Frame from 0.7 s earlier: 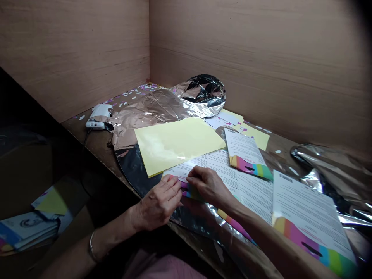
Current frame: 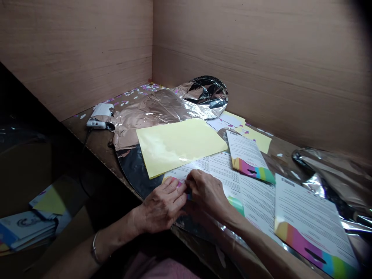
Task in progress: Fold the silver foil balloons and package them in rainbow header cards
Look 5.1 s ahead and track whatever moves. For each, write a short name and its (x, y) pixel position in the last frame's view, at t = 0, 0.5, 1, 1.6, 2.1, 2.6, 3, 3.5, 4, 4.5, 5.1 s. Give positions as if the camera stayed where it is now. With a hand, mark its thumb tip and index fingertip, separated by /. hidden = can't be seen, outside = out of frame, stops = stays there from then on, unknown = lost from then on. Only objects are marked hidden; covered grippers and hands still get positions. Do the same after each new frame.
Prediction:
left hand: (187, 211)/(187, 197) (187, 212)/(188, 196) (201, 183)/(192, 178) unknown
right hand: (192, 182)/(190, 185) (193, 176)/(193, 177) (206, 153)/(199, 150) (197, 154)/(193, 158) (197, 154)/(193, 157) (197, 153)/(196, 155) (236, 182)/(236, 189) (228, 192)/(225, 197) (224, 190)/(220, 192) (224, 192)/(220, 196) (218, 184)/(228, 180)

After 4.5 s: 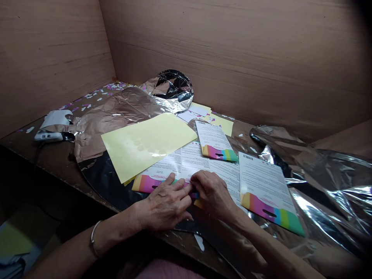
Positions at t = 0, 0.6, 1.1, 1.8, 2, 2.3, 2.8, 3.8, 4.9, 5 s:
yellow glossy sticker sheet: (146, 144) (146, 144) (146, 138) (148, 175) (146, 175) (148, 173) (146, 172) (142, 170) stops
left hand: (192, 217)/(187, 204) (196, 223)/(187, 204) (173, 147)/(171, 140) (167, 193)/(169, 169) (176, 186)/(169, 171) (181, 184)/(179, 164) unknown
right hand: (196, 181)/(194, 186) (192, 175)/(200, 169) (194, 176)/(200, 175) (205, 168)/(205, 171) (193, 174)/(186, 175) (192, 185)/(182, 182) (185, 180)/(183, 182) (228, 173)/(228, 178) (227, 196)/(226, 198) (228, 194)/(229, 192)

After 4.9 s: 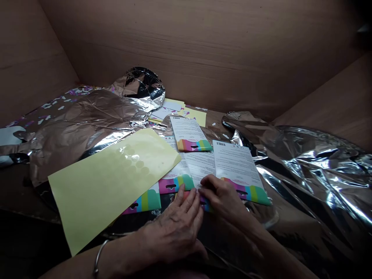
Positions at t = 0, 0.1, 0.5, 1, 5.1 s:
yellow glossy sticker sheet: (112, 181) (112, 181) (112, 181) (124, 176) (128, 120)
left hand: (213, 252)/(205, 206) (213, 255)/(205, 206) (212, 257)/(206, 207) (91, 232)/(93, 203) unknown
right hand: (202, 188)/(202, 190) (204, 185)/(205, 183) (201, 187)/(208, 184) (200, 188)/(207, 188) unknown

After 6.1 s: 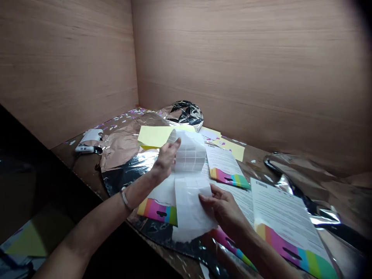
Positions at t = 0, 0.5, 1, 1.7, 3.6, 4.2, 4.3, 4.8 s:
rainbow header card package: (160, 198) (160, 198) (160, 198) (160, 198) (160, 198) (160, 198) (160, 198) (170, 190)
white label backing sheet: (191, 184) (186, 205) (187, 198) (182, 193) (9, 260) hidden hidden hidden
small white adhesive label: hidden hidden hidden (184, 203) hidden (187, 240) (167, 211) hidden
left hand: (183, 139)/(180, 148) (187, 203)/(189, 195) (188, 198)/(191, 198) (195, 212)/(202, 214) (203, 254)/(204, 254) (202, 255)/(223, 250) (185, 215)/(196, 200) (167, 168)/(159, 162)
right hand: (198, 195)/(196, 187) (203, 206)/(198, 193) (199, 215)/(193, 207) (203, 213)/(188, 205) (198, 227)/(188, 224) (211, 269)/(196, 243) (226, 216)/(213, 195) (241, 178)/(229, 168)

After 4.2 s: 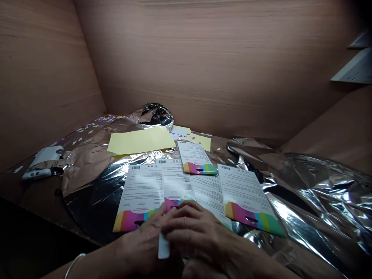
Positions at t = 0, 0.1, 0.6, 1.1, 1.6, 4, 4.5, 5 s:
rainbow header card package: (141, 196) (141, 196) (149, 197) (149, 199) (159, 221) hidden hidden hidden
rainbow header card package: (196, 158) (196, 158) (195, 155) (182, 190) (169, 183) hidden hidden hidden
rainbow header card package: (248, 198) (248, 198) (248, 198) (248, 198) (248, 198) (204, 200) (207, 176) (205, 175)
small white adhesive label: (164, 245) (142, 222) hidden hidden hidden hidden hidden hidden
left hand: (178, 255)/(196, 242) (161, 220)/(170, 201) (141, 175)/(133, 171) (151, 173)/(142, 176) (168, 172)/(157, 170) (198, 176)/(183, 169) unknown
right hand: (180, 269)/(164, 248) (193, 209)/(180, 193) (210, 168)/(199, 161) (198, 225)/(189, 209) (179, 192)/(184, 179) (222, 181)/(222, 171) (213, 185)/(216, 174) (211, 186)/(216, 173)

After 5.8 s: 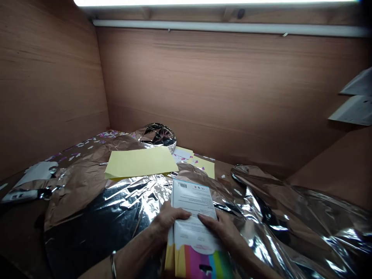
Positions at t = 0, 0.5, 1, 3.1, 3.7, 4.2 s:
rainbow header card package: (196, 229) (196, 222) (194, 217) (210, 210) (186, 208) (183, 208)
long white paper strip: hidden hidden (179, 157) (262, 217) (262, 217) (203, 181)
left hand: (191, 218)/(192, 205) (188, 212)/(188, 203) (188, 211)/(189, 201) (200, 236)/(189, 199) (184, 203)/(180, 190) (176, 201)/(174, 193)
right hand: (202, 215)/(196, 212) (191, 161)/(190, 158) (182, 163)/(183, 158) (207, 235)/(198, 218) (204, 196)/(200, 192) (230, 206)/(222, 198)

